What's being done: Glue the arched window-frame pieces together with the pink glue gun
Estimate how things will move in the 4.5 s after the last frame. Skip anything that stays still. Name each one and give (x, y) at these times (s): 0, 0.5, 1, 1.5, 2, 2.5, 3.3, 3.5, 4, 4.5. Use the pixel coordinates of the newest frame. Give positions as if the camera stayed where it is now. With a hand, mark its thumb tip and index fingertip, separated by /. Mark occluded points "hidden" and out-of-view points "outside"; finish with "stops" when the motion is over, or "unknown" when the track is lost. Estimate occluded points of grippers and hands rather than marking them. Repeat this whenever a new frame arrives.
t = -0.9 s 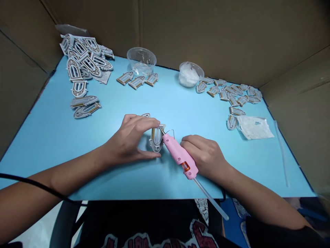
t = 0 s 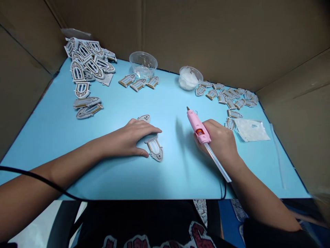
pink hot glue gun: (198, 127) (197, 127) (199, 127) (184, 144) (176, 156) stops
grey and gold arched window-frame piece: (154, 148) (154, 138) (141, 125) (151, 134) (154, 141) (156, 142) (156, 139) stops
left hand: (149, 154)/(160, 134) (148, 151)/(147, 138) (141, 132)/(150, 120) (148, 145)/(150, 125) (153, 155)/(158, 130) (156, 154)/(158, 129) (158, 154)/(156, 128) stops
right hand: (197, 132)/(202, 136) (197, 133)/(201, 137) (198, 132)/(200, 135) (189, 141)/(188, 146) (181, 147)/(183, 156) (184, 146)/(186, 158) (186, 146)/(187, 157) (186, 146)/(187, 157) (185, 146)/(184, 156) (184, 146)/(181, 152)

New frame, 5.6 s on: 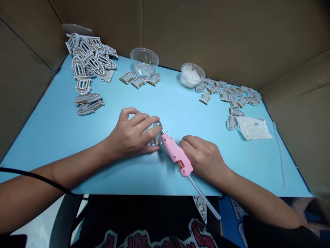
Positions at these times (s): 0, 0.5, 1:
pink hot glue gun: (177, 154) (191, 131) (184, 138)
left hand: (160, 144)/(155, 133) (151, 143)/(153, 119) (150, 142)/(158, 122)
right hand: (188, 144)/(186, 152) (197, 135)/(198, 140) (189, 140)/(190, 144)

